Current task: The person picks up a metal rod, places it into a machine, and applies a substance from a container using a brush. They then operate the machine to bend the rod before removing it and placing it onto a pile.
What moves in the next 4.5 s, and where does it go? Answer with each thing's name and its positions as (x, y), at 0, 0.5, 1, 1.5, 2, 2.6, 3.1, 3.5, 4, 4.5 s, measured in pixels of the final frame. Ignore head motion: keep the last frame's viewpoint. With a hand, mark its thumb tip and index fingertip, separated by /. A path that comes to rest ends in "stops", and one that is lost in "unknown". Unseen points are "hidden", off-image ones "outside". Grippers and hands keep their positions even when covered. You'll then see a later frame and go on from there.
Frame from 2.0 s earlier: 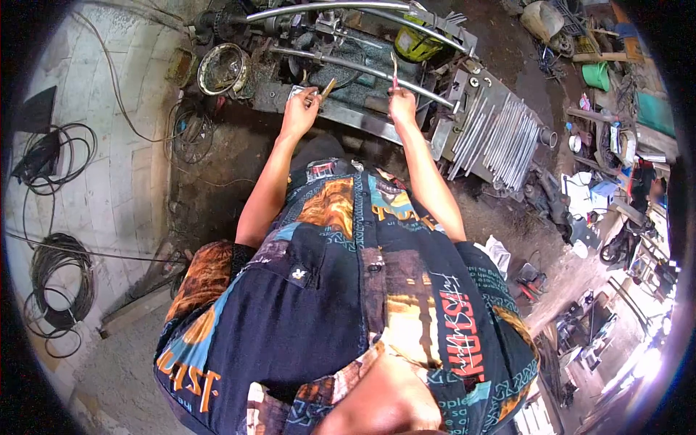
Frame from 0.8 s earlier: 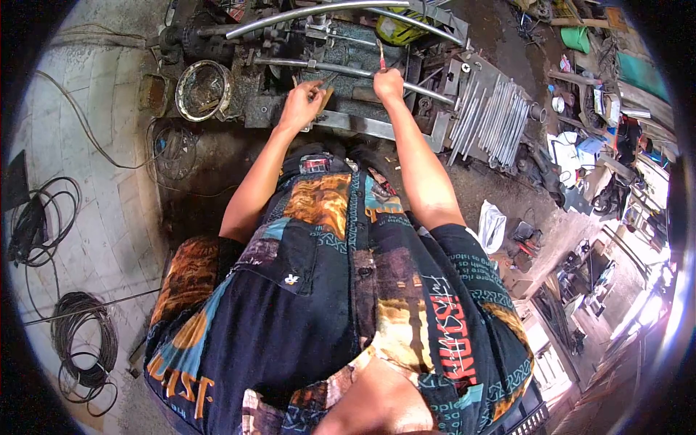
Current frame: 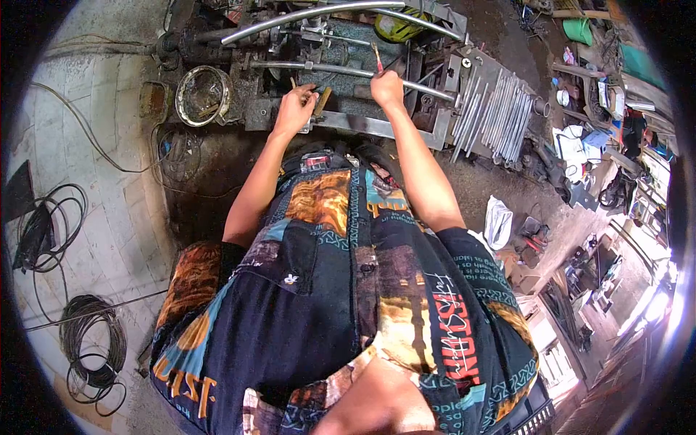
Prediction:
left hand: (316, 94)/(313, 86) (317, 94)/(313, 87) (310, 97)/(307, 89) (307, 97)/(304, 90) (309, 97)/(306, 89) (306, 99)/(303, 92) stops
right hand: (376, 74)/(380, 80) (377, 72)/(381, 80) (380, 65)/(372, 66) (377, 62)/(372, 59) (383, 62)/(378, 73) (381, 68)/(382, 75) (379, 69)/(382, 73) (380, 72)/(382, 77) (378, 72)/(381, 78) (376, 64)/(375, 60)

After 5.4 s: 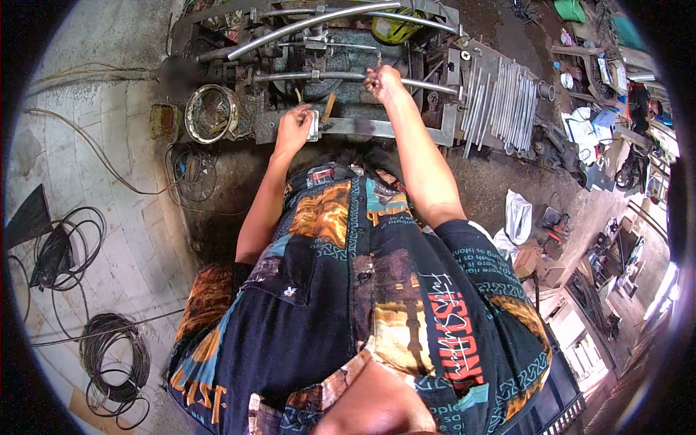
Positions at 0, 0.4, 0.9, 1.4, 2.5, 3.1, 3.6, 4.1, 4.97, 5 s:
red-handled brush: (378, 63) (379, 57) (382, 54) (388, 51) (294, 99) (263, 80) (204, 124) stops
long shiny metal rod: (324, 17) (324, 17) (324, 17) (324, 17) (324, 17) (324, 17) (324, 17) (264, 57) (246, 63) (246, 64)
wooden-handled lever: (328, 108) (328, 108) (328, 108) (328, 108) (328, 108) (328, 108) (328, 108) (328, 108) (290, 114) (290, 114)
left hand: (311, 114)/(308, 107) (307, 118)/(304, 110) (309, 117)/(306, 109) (303, 119)/(300, 112) (260, 148)/(254, 144) (249, 139)/(244, 135) (258, 149)/(251, 146) (273, 137)/(268, 134) (311, 114)/(300, 103) (310, 113)/(299, 102)
right hand: (379, 66)/(370, 68) (378, 61)/(369, 67) (378, 65)/(379, 72) (387, 62)/(389, 66) (315, 110)/(312, 111) (276, 81)/(278, 74) (291, 74)/(295, 65) (321, 24)/(316, 4) (277, 50)/(277, 36) (276, 50)/(276, 36)

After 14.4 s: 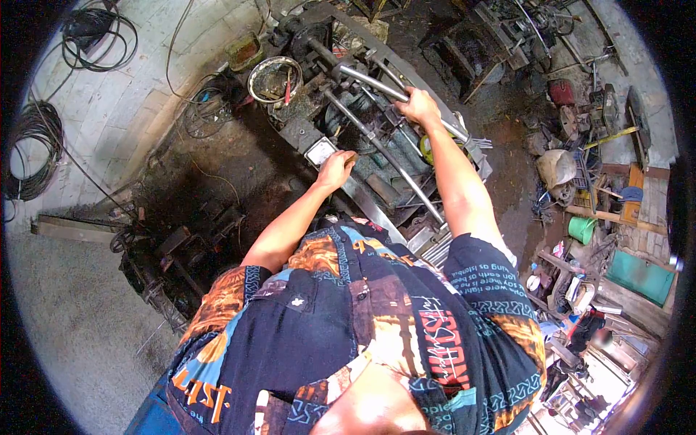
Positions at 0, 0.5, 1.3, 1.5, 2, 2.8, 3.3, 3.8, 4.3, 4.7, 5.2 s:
right hand: (398, 104)/(405, 95) (396, 103)/(404, 95) (397, 106)/(407, 96) (397, 107)/(408, 96) (399, 106)/(408, 96) (401, 107)/(407, 93) (400, 104)/(406, 93) (400, 106)/(407, 94) (399, 105)/(406, 92) (404, 109)/(409, 98) (412, 115)/(416, 103)

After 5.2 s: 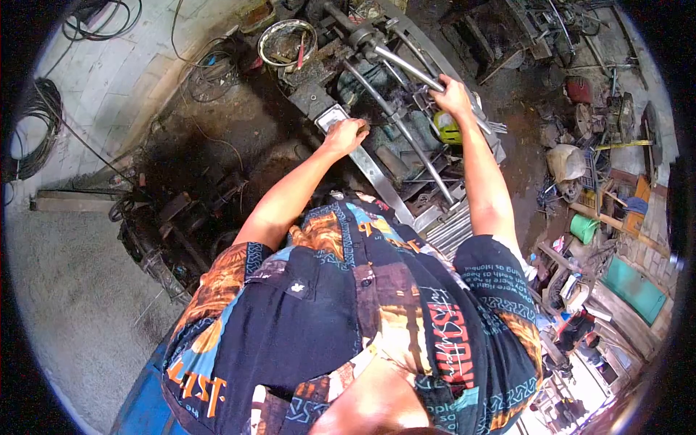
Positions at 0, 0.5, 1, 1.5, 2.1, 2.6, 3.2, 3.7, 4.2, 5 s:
long shiny metal rod: (437, 86) (436, 88) (441, 96) (439, 96) (442, 108) (440, 107) (421, 98) (430, 96) (443, 101) (439, 97)
wooden-handled lever: (361, 130) (339, 145) (349, 133) (349, 133) (349, 133) (349, 133) (349, 133) (349, 133) (349, 133) hidden
left hand: (367, 134)/(362, 127) (339, 153)/(342, 142) (337, 145)/(332, 124) (403, 83)/(401, 67) (406, 88)/(402, 80) (400, 88)/(396, 80) (382, 108)/(373, 104) (419, 159)/(403, 150) (409, 89)/(392, 75) (386, 129)/(375, 119)
right hand: (431, 91)/(436, 80) (430, 91)/(435, 80) (435, 101)/(440, 92) (456, 119)/(463, 111) (466, 135)/(471, 130) (464, 133)/(466, 128) (459, 104)/(461, 100) (418, 100)/(429, 93) (440, 109)/(451, 94) (435, 139)/(437, 130)

